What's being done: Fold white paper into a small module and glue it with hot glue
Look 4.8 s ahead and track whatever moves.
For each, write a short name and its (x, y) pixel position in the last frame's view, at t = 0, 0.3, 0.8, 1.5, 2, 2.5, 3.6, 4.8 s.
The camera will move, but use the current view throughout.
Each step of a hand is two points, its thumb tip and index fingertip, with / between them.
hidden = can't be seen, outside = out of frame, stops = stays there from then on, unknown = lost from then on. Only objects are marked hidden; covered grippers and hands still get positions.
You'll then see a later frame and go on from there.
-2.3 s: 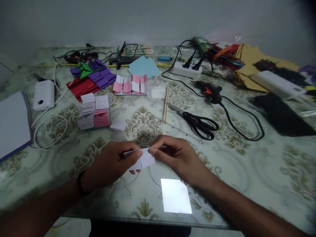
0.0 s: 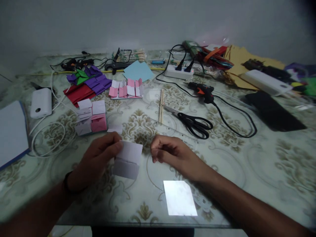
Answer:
folded white paper: (128, 160) (139, 159) (141, 167) (137, 166) (137, 159) (140, 168) (141, 164) (135, 153)
left hand: (121, 142)/(114, 154) (133, 149)/(125, 159) (139, 162)/(132, 178) (135, 155)/(118, 169) (139, 156)/(136, 165) (138, 162)/(130, 173) unknown
right hand: (151, 152)/(156, 159) (141, 156)/(153, 162) (138, 161)/(146, 164) (140, 167)/(150, 168) (139, 156)/(147, 162) (140, 162)/(146, 168) (142, 156)/(148, 160) (141, 156)/(145, 156)

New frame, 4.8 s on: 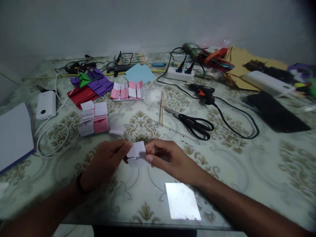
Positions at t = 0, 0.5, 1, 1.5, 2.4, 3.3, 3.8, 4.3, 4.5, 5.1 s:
folded white paper: (137, 153) (145, 154) (144, 163) (143, 165) (142, 172) (141, 168) (142, 168) (141, 164) (140, 164) (140, 157)
left hand: (130, 143)/(127, 158) (139, 155)/(136, 167) (138, 159)/(139, 165) (138, 161)/(139, 166) (135, 168)/(135, 173) (136, 163)/(135, 168) (136, 164)/(135, 169) (130, 160)/(129, 164) (130, 159)/(128, 163) (131, 150)/(130, 157)
right hand: (142, 156)/(146, 157) (143, 158)/(145, 159) (144, 159)/(145, 163) (143, 161)/(142, 163) (144, 170)/(145, 174) (144, 163)/(144, 166) (144, 165)/(145, 168) (151, 162)/(149, 163) (152, 163)/(149, 163) (147, 153)/(148, 154)

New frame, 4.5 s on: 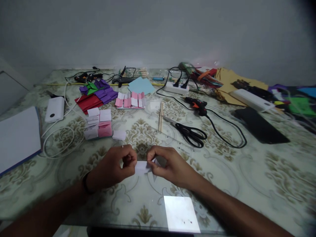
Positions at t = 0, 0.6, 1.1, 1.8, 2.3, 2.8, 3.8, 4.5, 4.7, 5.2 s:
folded white paper: (142, 166) (141, 160) (143, 166) (134, 156) (143, 171) (138, 174) (143, 169) (142, 173) (143, 171) (143, 174)
left hand: (132, 161)/(131, 165) (133, 153)/(132, 160) (139, 160)/(139, 165) (132, 150)/(129, 156) (140, 170)/(133, 173) (136, 163)/(131, 176) (140, 165)/(137, 171) (135, 169)/(132, 172) (135, 167)/(131, 172) (137, 173)/(134, 175)
right hand: (152, 166)/(150, 165) (148, 155)/(149, 157) (145, 162)/(148, 165) (151, 157)/(153, 158) (144, 162)/(146, 165) (146, 167)/(149, 171) (145, 167)/(147, 171) (148, 170)/(148, 173) (150, 169)/(148, 170) (144, 173)/(146, 177)

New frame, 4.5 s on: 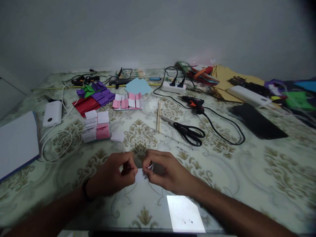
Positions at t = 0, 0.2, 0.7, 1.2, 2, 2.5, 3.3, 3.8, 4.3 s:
folded white paper: (140, 174) (141, 172) (142, 175) (142, 171) (141, 163) (141, 156) (137, 151) (137, 157) (136, 156)
left hand: (134, 170)/(130, 174) (134, 168)/(130, 173) (136, 174)/(132, 177) (135, 167)/(135, 169) (132, 157)/(130, 163) (131, 151)/(129, 157) (128, 148)/(128, 146) (133, 155)/(136, 154) (133, 155)/(136, 153)
right hand: (146, 171)/(147, 173) (148, 169)/(146, 171) (143, 174)/(144, 178) (146, 169)/(147, 172) (144, 162)/(144, 162) (146, 153)/(147, 155) (144, 161)/(139, 156) (144, 165)/(137, 160) (142, 168)/(137, 161)

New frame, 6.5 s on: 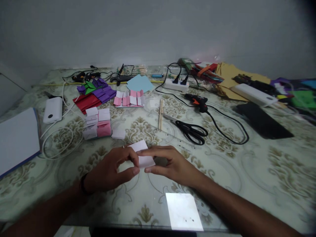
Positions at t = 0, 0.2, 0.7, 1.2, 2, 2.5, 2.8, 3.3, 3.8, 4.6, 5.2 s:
folded white paper: (141, 154) (142, 157) (140, 158) (140, 152) (141, 154) (142, 157) (142, 157) (142, 156) (139, 160) (142, 167) (141, 168)
left hand: (138, 167)/(135, 168) (137, 166)/(135, 164) (133, 158)/(139, 162) (142, 172)/(140, 154) (137, 159)/(140, 157) (138, 160)/(140, 158) (137, 160)/(138, 157) (136, 161)/(139, 156) (140, 167)/(134, 170) (139, 165)/(141, 164) (139, 164)/(141, 163)
right hand: (144, 171)/(137, 156) (145, 171)/(137, 161) (144, 173)/(137, 168) (145, 160)/(141, 159) (143, 161)/(145, 158) (144, 160)/(149, 162) (144, 157)/(149, 163) (145, 156)/(149, 163) (142, 163)/(147, 169) (139, 171)/(151, 173) (141, 165)/(151, 169)

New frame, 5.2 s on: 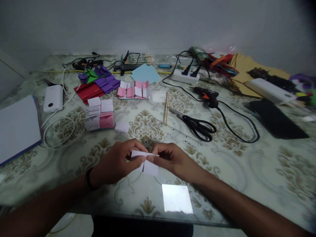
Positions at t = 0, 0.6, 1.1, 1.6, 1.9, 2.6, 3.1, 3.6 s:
left hand: (143, 157)/(145, 156) (144, 157)/(146, 158) (145, 160)/(148, 159) (143, 157)/(143, 164) (145, 159)/(142, 161) (146, 161)/(145, 157) (145, 153)/(143, 157) (146, 159)/(139, 168)

